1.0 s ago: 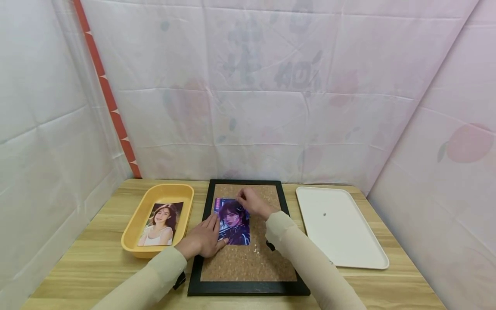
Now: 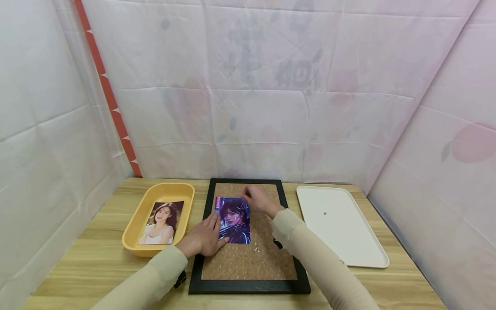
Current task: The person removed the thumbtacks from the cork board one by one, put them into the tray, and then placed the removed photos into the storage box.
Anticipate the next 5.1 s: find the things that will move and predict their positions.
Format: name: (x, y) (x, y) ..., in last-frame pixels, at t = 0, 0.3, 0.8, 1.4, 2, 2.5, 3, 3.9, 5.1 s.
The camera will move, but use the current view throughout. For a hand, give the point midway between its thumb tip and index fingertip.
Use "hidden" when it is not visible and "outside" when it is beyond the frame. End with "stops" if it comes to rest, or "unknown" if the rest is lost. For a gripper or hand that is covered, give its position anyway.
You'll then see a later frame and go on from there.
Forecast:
small metal thumbtack: (243, 197) (244, 196) (247, 196) (251, 196) (257, 193) (259, 194) (263, 195) (272, 198) (281, 200)
right hand: (246, 198) (248, 198) (251, 196) (256, 196) (261, 194) (264, 195) (268, 197) (279, 201) (287, 202)

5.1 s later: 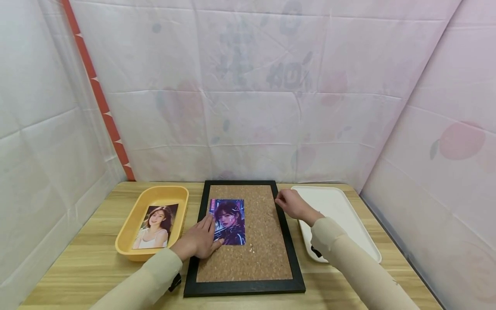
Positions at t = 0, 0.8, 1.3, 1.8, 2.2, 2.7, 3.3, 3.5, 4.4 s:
small metal thumbtack: (275, 201) (282, 202) (286, 203) (289, 204) (292, 205) (296, 206) (301, 208) (302, 208) (307, 212)
right hand: (281, 202) (288, 204) (292, 205) (296, 206) (300, 207) (304, 209) (309, 211) (310, 212) (314, 215)

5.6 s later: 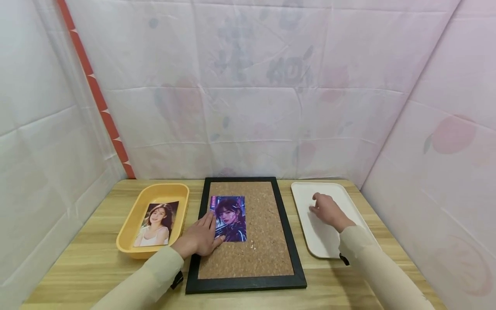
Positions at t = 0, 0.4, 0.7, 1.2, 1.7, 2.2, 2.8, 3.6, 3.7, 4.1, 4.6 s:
right hand: (318, 207) (303, 196) (283, 201) (268, 205) (255, 209) (250, 214) stops

